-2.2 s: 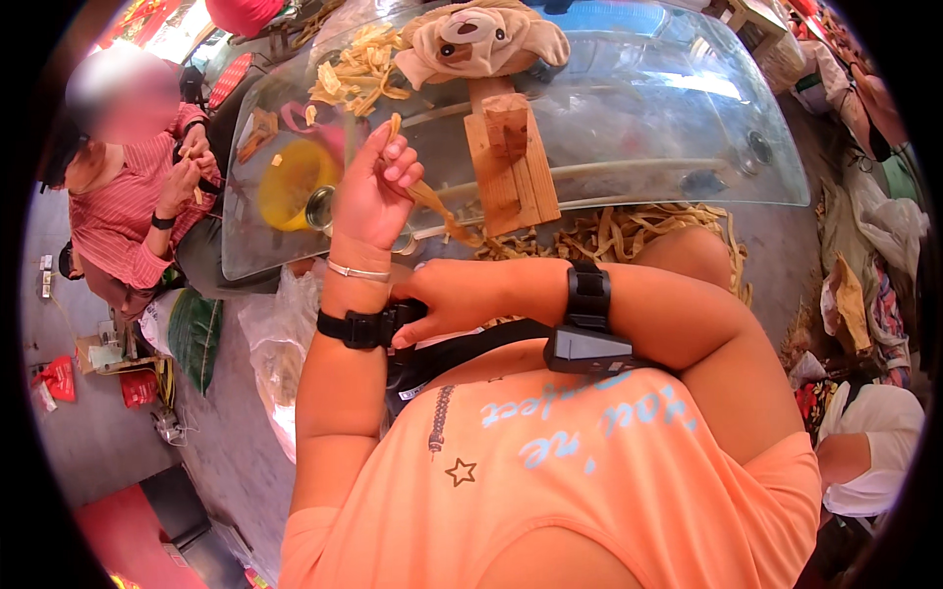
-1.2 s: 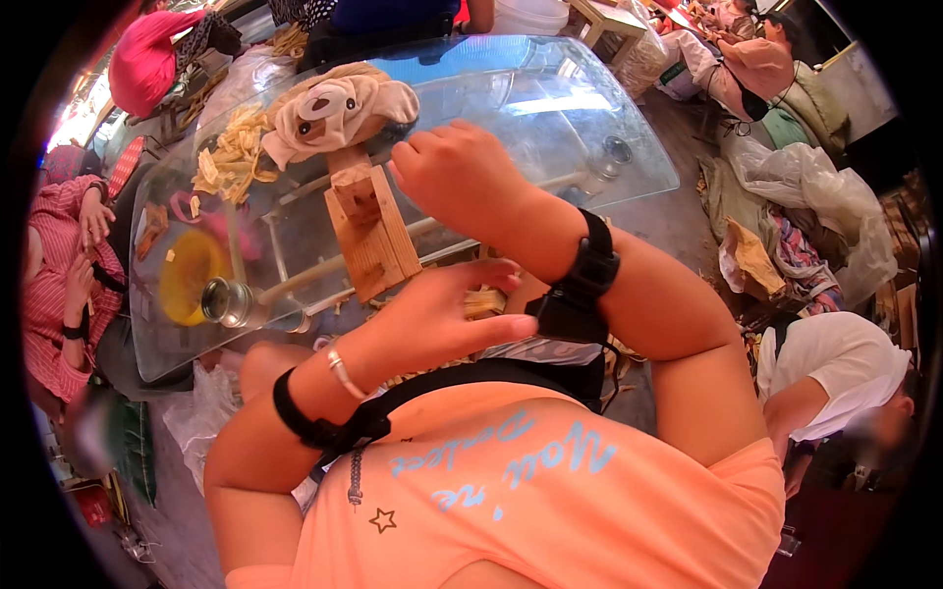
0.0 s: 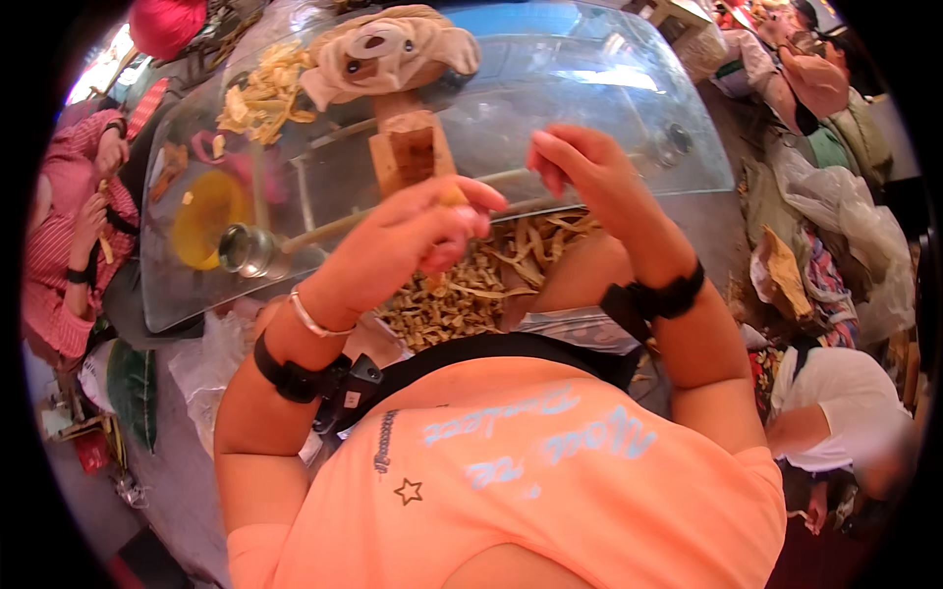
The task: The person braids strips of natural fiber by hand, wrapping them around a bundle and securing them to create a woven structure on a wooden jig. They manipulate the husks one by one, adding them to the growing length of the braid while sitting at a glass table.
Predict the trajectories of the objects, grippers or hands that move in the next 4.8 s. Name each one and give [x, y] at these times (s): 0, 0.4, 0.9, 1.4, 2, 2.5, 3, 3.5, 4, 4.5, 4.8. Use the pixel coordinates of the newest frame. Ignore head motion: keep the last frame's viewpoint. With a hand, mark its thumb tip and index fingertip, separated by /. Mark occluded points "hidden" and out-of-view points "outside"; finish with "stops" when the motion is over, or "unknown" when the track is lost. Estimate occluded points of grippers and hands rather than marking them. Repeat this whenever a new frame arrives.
pale yellow fiber strip: [452, 199] [391, 199] [468, 237] [497, 216] [512, 221] [493, 228] [494, 233] [468, 253] [460, 239] [407, 223] [461, 179]
left hand: [471, 209]/[502, 206] [404, 186]/[444, 139] [434, 257]/[448, 226] [485, 264]/[476, 252] [474, 253]/[482, 230] [482, 251]/[472, 256] [460, 271]/[457, 240] [421, 273]/[415, 263] [438, 261]/[425, 240] [388, 231]/[391, 210] [423, 227]/[424, 196]
right hand: [538, 140]/[533, 172] [434, 239]/[427, 227] [491, 214]/[510, 249] [498, 230]/[508, 280] [504, 253]/[488, 245] [493, 243]/[497, 265] [517, 216]/[502, 253] [517, 195]/[520, 240] [455, 244]/[463, 234] [469, 233]/[461, 200] [471, 185]/[444, 185]

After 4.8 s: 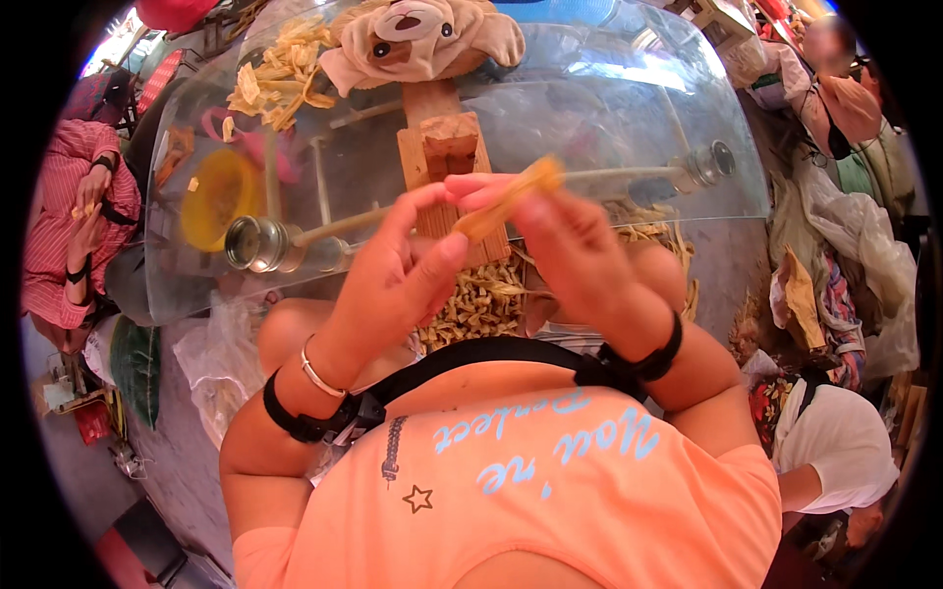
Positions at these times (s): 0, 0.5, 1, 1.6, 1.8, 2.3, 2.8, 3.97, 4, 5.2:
pale yellow fiber strip: [504, 202] [530, 284] [564, 231] [537, 208] [538, 209] [519, 251] [516, 255] [461, 236] [457, 226] [559, 238]
left hand: [457, 254]/[457, 211] [536, 277]/[519, 247] [511, 291]/[506, 275] [515, 253]/[506, 213] [510, 237]/[502, 203] [462, 264]/[435, 292] [478, 295]/[481, 260] [433, 249]/[420, 240] [427, 240]/[416, 232] [443, 317]/[459, 258]
right hand: [518, 214]/[486, 210] [525, 308]/[541, 360] [536, 258]/[520, 265] [515, 233]/[519, 211] [520, 222]/[523, 215] [512, 266]/[529, 263] [493, 284]/[512, 289] [489, 226]/[493, 213] [487, 219]/[492, 206] [821, 157]/[818, 190]

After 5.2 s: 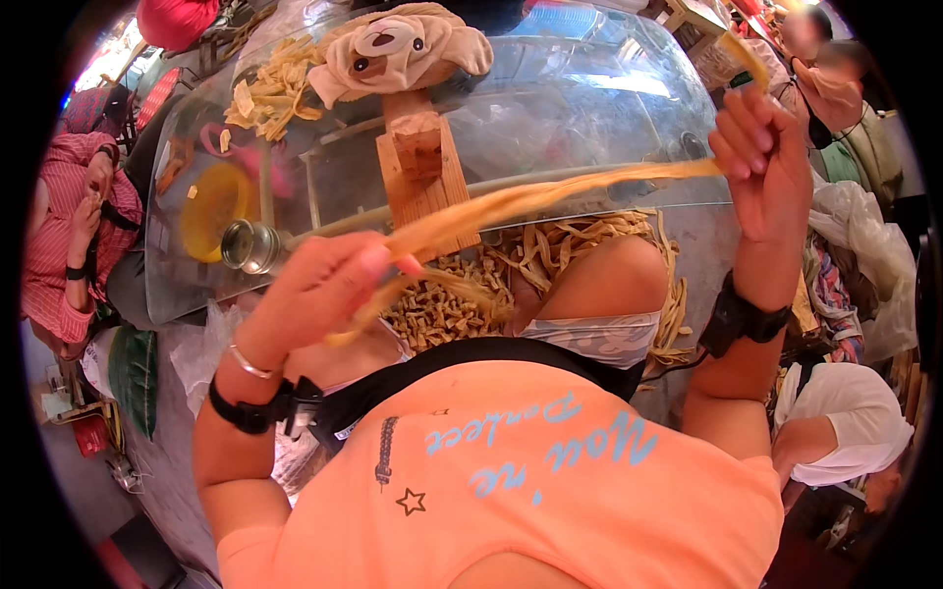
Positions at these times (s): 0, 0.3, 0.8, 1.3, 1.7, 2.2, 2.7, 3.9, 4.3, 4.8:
pale yellow fiber strip: [508, 203] [490, 208] [505, 328] [530, 223] [539, 229] [507, 226] [521, 214] [441, 242] [414, 216] [475, 189]
left hand: [411, 286]/[428, 239] [533, 323]/[548, 234] [509, 266]/[500, 246] [482, 276]/[490, 252] [471, 234]/[480, 213] [473, 243]/[473, 231] [471, 264]/[469, 224] [418, 253]/[412, 238] [400, 219]/[397, 211] [458, 208]/[445, 162]
right hand: [757, 106]/[758, 138] [553, 205]/[549, 265] [509, 340]/[547, 359] [504, 252]/[496, 263] [496, 253]/[505, 235] [490, 249]/[493, 230] [485, 231]/[494, 229] [461, 234]/[465, 227] [470, 202]/[474, 198] [466, 222]/[451, 216]

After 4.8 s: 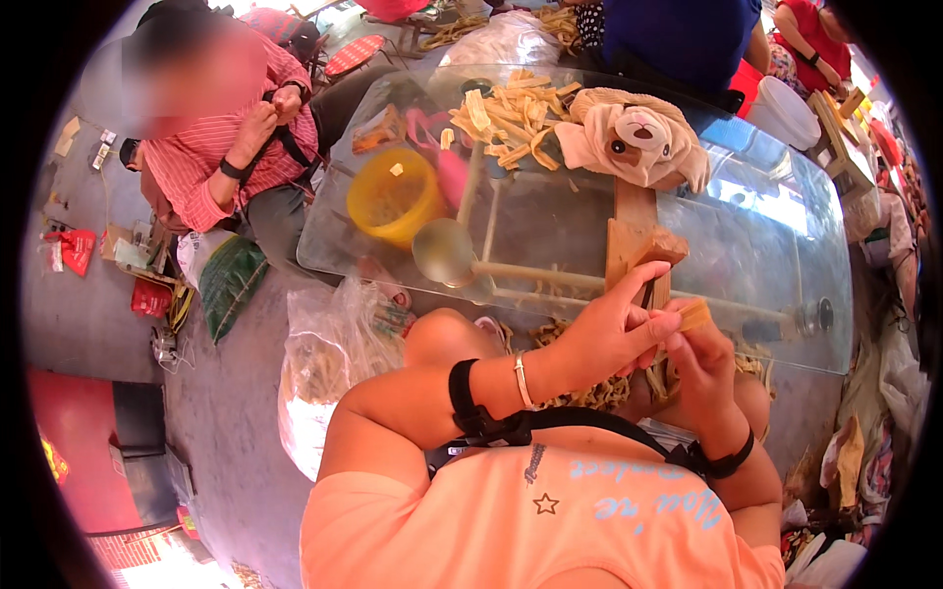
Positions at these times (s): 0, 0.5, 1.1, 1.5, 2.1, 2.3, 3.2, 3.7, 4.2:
pale yellow fiber strip: [688, 314] [649, 429] [686, 324] [681, 336] [706, 343] [668, 312] [682, 347] [666, 345] [671, 344]
left hand: [677, 327]/[668, 276] [673, 388]/[698, 356] [671, 360]/[674, 354] [654, 374]/[665, 342] [706, 412]/[717, 389] [680, 372]/[686, 350] [641, 390]/[639, 373] [634, 374]/[647, 353] [644, 368]/[658, 326]
right hand: [671, 336]/[661, 326] [657, 445]/[659, 458] [687, 336]/[662, 350] [685, 340]/[678, 342] [737, 424]/[732, 412] [688, 362]/[694, 351] [688, 365]/[674, 392] [666, 356]/[671, 399] [657, 362]/[659, 329]

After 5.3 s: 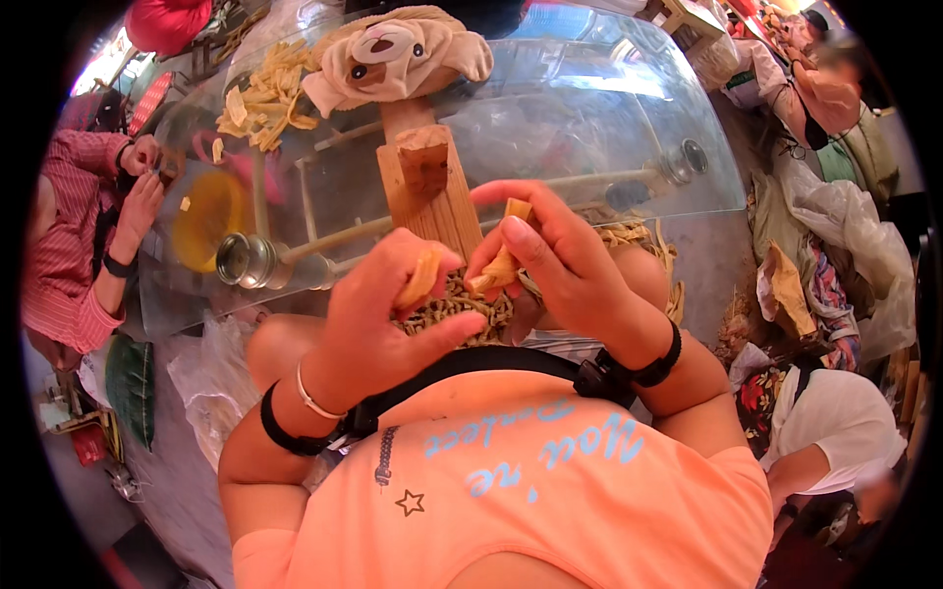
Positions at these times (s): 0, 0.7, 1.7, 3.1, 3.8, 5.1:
pale yellow fiber strip: [498, 262] [442, 243] [466, 269] [450, 369] [459, 204] [529, 250]
left hand: [473, 307]/[438, 286] [454, 267]/[442, 245] [456, 304]/[456, 233] [436, 401]/[430, 366] [407, 178]/[440, 163] [474, 294]/[471, 258]
right hand: [508, 225]/[478, 204] [464, 282]/[462, 256] [473, 306]/[485, 288] [499, 391]/[540, 397] [444, 255]/[437, 231] [517, 280]/[499, 265]

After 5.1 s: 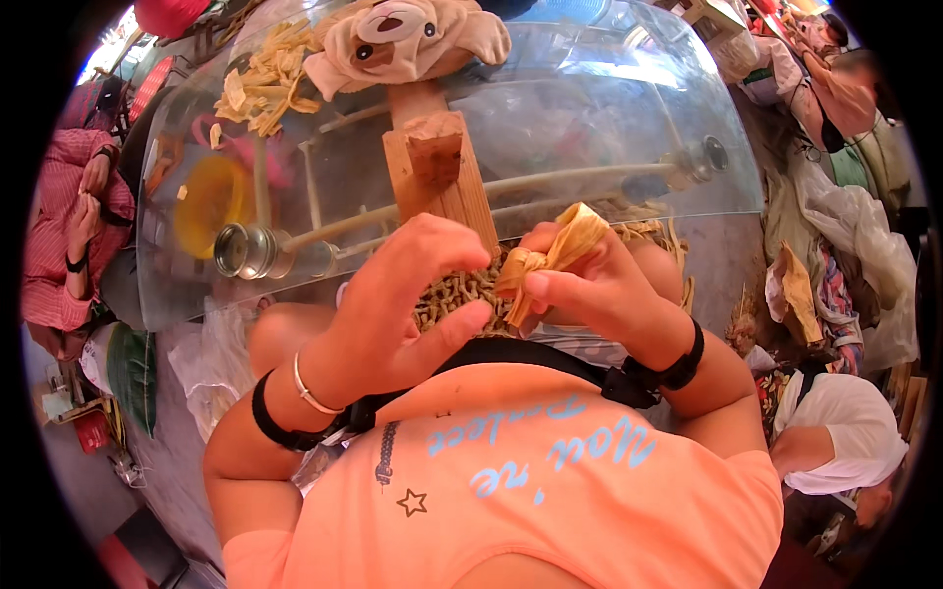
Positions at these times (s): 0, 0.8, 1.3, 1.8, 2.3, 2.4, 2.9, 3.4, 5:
pale yellow fiber strip: [548, 253] [527, 262] [523, 258] [547, 267] [460, 294] [469, 257] [456, 235] [470, 211] [542, 273]
left hand: [487, 301]/[485, 263] [479, 298]/[475, 292] [471, 297]/[460, 251] [471, 284]/[473, 266] [435, 296]/[414, 250] [457, 308]/[436, 248] [420, 256]/[405, 236] [394, 223]/[396, 222] [552, 340]/[558, 274]
right hand: [534, 287]/[514, 268] [485, 276]/[505, 270] [498, 258]/[499, 264] [501, 267]/[526, 280] [503, 287]/[546, 326] [514, 299]/[524, 310] [481, 224]/[488, 205] [473, 219]/[476, 204] [512, 399]/[523, 388]

